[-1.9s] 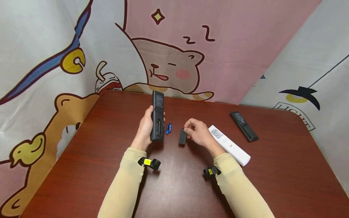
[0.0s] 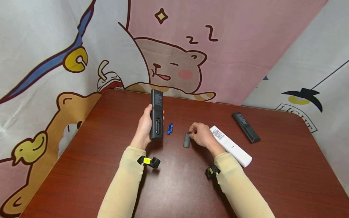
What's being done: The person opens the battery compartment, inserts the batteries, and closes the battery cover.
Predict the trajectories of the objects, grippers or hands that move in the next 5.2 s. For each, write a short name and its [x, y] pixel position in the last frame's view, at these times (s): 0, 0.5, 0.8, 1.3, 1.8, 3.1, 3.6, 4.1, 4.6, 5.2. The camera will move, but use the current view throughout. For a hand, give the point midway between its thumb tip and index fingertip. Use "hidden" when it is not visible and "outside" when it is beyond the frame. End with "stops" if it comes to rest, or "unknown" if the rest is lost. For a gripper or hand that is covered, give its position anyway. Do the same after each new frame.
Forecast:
right hand: [194, 134] [190, 132] [187, 132] [179, 131] [174, 130] [172, 130] [173, 129] [174, 128] [174, 128] [171, 128]

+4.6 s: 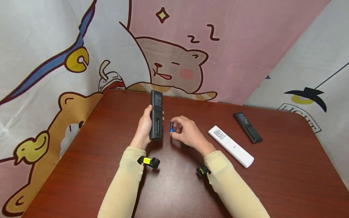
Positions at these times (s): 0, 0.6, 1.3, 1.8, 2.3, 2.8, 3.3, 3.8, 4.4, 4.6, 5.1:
blue battery: [172, 127] [169, 127] [165, 129] [163, 129] [163, 129] [163, 128] [163, 129] [163, 128] [163, 128] [164, 130] [162, 128]
left hand: [158, 106] [160, 106] [162, 108] stops
right hand: [175, 128] [172, 128] [167, 130] [166, 131] [166, 131] [166, 130] [166, 130] [166, 130] [167, 129] [168, 128] [169, 125]

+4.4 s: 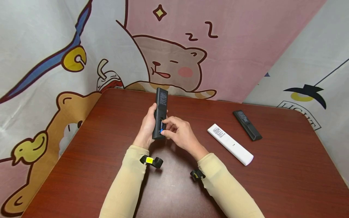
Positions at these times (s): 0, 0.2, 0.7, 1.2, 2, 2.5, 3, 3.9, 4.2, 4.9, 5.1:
right hand: [165, 128] [167, 127] [168, 124] [173, 121] [175, 124] [175, 125] [174, 125] [176, 124] [176, 123] [174, 121] [173, 121]

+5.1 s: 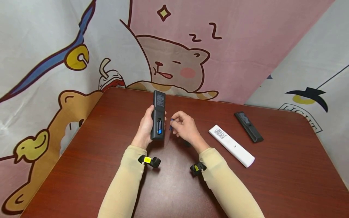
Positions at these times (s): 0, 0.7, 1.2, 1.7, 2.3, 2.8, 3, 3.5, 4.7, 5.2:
blue battery: [171, 125] [168, 125] [164, 126] stops
right hand: [175, 121] [172, 122] [168, 122] [167, 123] [166, 124] [165, 125] [165, 125] [164, 124] [174, 124] [181, 124]

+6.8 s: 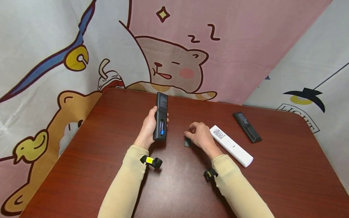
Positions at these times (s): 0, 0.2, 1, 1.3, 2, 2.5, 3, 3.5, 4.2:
black battery cover: [188, 141] [187, 141] [187, 140] [187, 140] [186, 138] [183, 135] [181, 131] [178, 129] [173, 129]
right hand: [191, 132] [191, 132] [190, 133] [190, 134] [189, 133] [186, 129] [184, 126] [181, 123] [176, 123]

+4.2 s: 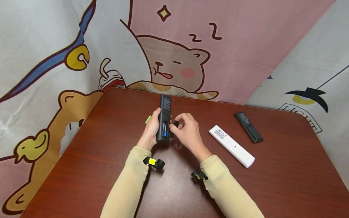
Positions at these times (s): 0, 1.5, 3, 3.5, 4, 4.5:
black battery cover: [174, 129] [167, 129] [167, 130] [167, 131] [170, 129] [175, 128]

